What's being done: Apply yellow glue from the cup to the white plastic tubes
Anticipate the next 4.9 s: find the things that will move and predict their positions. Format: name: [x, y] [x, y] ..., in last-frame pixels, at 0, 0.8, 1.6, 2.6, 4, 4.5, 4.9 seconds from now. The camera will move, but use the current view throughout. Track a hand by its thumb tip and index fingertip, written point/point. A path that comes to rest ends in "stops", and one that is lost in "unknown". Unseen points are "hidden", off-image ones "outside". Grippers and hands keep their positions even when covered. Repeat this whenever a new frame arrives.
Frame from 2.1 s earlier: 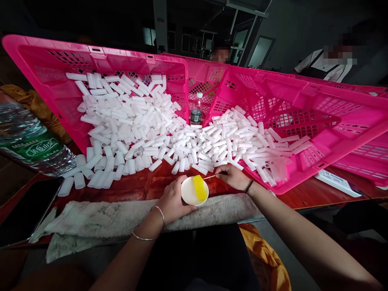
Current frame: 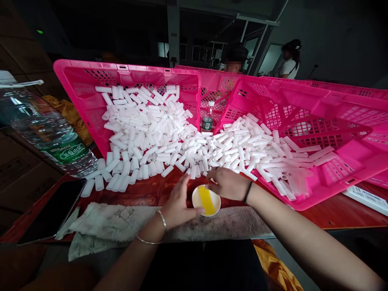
white plastic tube: hidden [227, 184] [212, 192] [213, 193] [215, 193] [218, 193] [228, 192]
translucent white plastic cap: hidden [173, 195] [198, 195] [199, 196] [199, 196] [199, 196] [194, 189]
left hand: [200, 205]/[189, 174] [166, 202]/[175, 196] [206, 219]/[202, 193] [205, 219]/[202, 193] [206, 218]/[204, 192] [205, 218]/[203, 192] [202, 201]/[197, 188]
right hand: [209, 181]/[209, 181] [231, 187]/[227, 184] [220, 196]/[213, 192] [221, 195]/[216, 195] [222, 197]/[218, 195] [222, 197]/[221, 192] [234, 196]/[232, 191]

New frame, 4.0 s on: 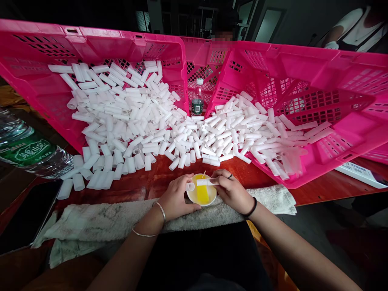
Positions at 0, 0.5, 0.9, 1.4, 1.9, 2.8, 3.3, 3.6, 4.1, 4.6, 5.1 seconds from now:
white plastic tube: [207, 183] [209, 182] [221, 180] [235, 201] [251, 230] [267, 215] [287, 259] hidden hidden hidden hidden
translucent white plastic cap: [190, 187] [191, 186] [184, 180] [210, 200] [235, 238] [243, 219] [279, 262] hidden hidden hidden hidden
white plastic tube: hidden hidden hidden hidden hidden hidden hidden hidden [237, 170] [205, 183] [206, 184]
translucent white plastic cap: hidden hidden hidden hidden hidden hidden hidden hidden [168, 176] [187, 186] [188, 188]
left hand: [198, 209]/[195, 182] [198, 208]/[194, 183] [193, 192]/[187, 179] [212, 204]/[213, 192] [245, 241]/[241, 245] [239, 231]/[229, 190] [162, 171]/[163, 166] [174, 160]/[176, 161] [169, 179]/[171, 175] [200, 212]/[192, 184] [199, 209]/[193, 180]
right hand: [214, 186]/[210, 184] [214, 186]/[213, 181] [227, 184]/[224, 179] [243, 204]/[237, 196] [261, 233]/[253, 233] [278, 215]/[271, 206] [291, 239]/[296, 245] [236, 154]/[236, 152] [242, 170]/[243, 169] [211, 187]/[205, 184] [210, 188]/[207, 179]

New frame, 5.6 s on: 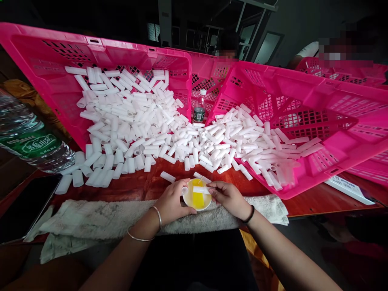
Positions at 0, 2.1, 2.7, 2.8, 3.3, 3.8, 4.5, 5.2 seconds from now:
white plastic tube: hidden hidden [207, 188] [202, 189] [203, 192] [205, 192] [204, 193] [236, 244]
translucent white plastic cap: hidden [152, 187] [177, 192] [185, 191] [187, 191] [187, 192] [187, 191] [228, 251]
left hand: [195, 213]/[191, 183] [148, 189]/[158, 184] [185, 204]/[182, 190] [195, 214]/[189, 184] [196, 214]/[193, 183] [196, 215]/[192, 184] [195, 213]/[191, 185] [235, 257]/[233, 263]

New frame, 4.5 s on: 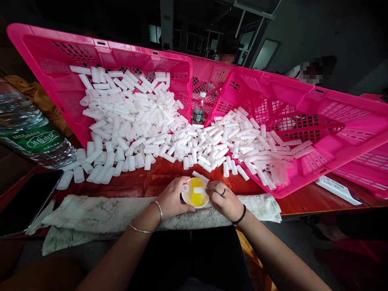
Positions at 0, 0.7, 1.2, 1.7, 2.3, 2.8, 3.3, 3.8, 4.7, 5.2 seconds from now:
white plastic tube: [202, 190] [231, 235] [261, 272] hidden hidden hidden hidden hidden hidden hidden
translucent white plastic cap: [186, 188] [224, 241] [264, 277] hidden hidden hidden hidden hidden hidden hidden
white plastic tube: hidden hidden hidden [223, 183] [204, 192] [203, 191] [204, 192] [224, 236] hidden hidden
translucent white plastic cap: hidden hidden [151, 158] [161, 180] [187, 190] [187, 190] [186, 188] [213, 239] hidden hidden
white plastic tube: hidden hidden hidden hidden hidden hidden hidden [221, 193] [225, 185] [206, 191]
left hand: [193, 210]/[190, 183] [230, 247]/[228, 254] [154, 160]/[149, 158] [162, 180]/[161, 169] [195, 212]/[189, 187] [193, 208]/[192, 186] [192, 203]/[189, 186] [218, 243]/[211, 244] [156, 170]/[153, 161] [179, 194]/[180, 189]
right hand: [210, 195]/[204, 193] [233, 223]/[231, 238] [257, 199]/[253, 205] [225, 187]/[221, 180] [209, 194]/[205, 187] [210, 196]/[204, 191] [213, 197]/[208, 194] [225, 222]/[219, 229] [222, 187]/[222, 185] [212, 194]/[207, 186]

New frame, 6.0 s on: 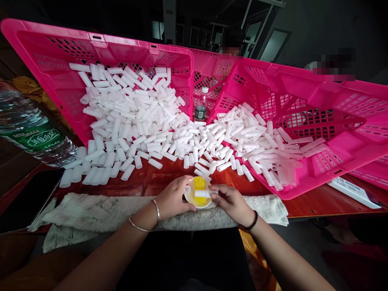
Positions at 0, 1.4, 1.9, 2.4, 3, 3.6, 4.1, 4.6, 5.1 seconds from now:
white plastic tube: hidden hidden [220, 164] [205, 196] [207, 199] [208, 199] [215, 198] [226, 225] outside
translucent white plastic cap: hidden hidden [168, 177] [176, 186] [187, 188] [188, 185] [191, 193] [218, 229] outside
left hand: [195, 211]/[194, 183] [195, 215]/[202, 196] [168, 180]/[169, 177] [181, 195]/[181, 181] [195, 211]/[193, 182] [194, 209]/[192, 181] [191, 197]/[195, 189] [227, 227]/[225, 242] [134, 168]/[129, 164]

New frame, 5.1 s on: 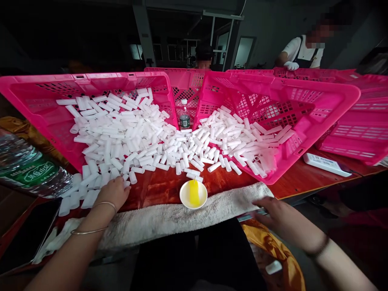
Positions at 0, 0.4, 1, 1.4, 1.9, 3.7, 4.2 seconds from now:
white plastic tube: [214, 167] [208, 173] [196, 186] [196, 191] [199, 198] hidden hidden
translucent white plastic cap: hidden [142, 192] [160, 200] [151, 201] [151, 199] hidden hidden
white plastic tube: hidden hidden hidden hidden hidden [204, 154] [199, 185]
translucent white plastic cap: hidden hidden hidden hidden hidden [161, 183] [162, 195]
left hand: [130, 184]/[125, 181] [143, 195]/[141, 185] [162, 204]/[164, 193] [156, 202]/[154, 191] [153, 201]/[152, 192] [163, 188]/[162, 184] [162, 198]/[166, 194]
right hand: [252, 210]/[250, 206] [208, 173]/[211, 172] [204, 188]/[197, 188] [203, 195]/[200, 196] [204, 201]/[199, 194] [202, 158]/[203, 159] [204, 191]/[197, 183]

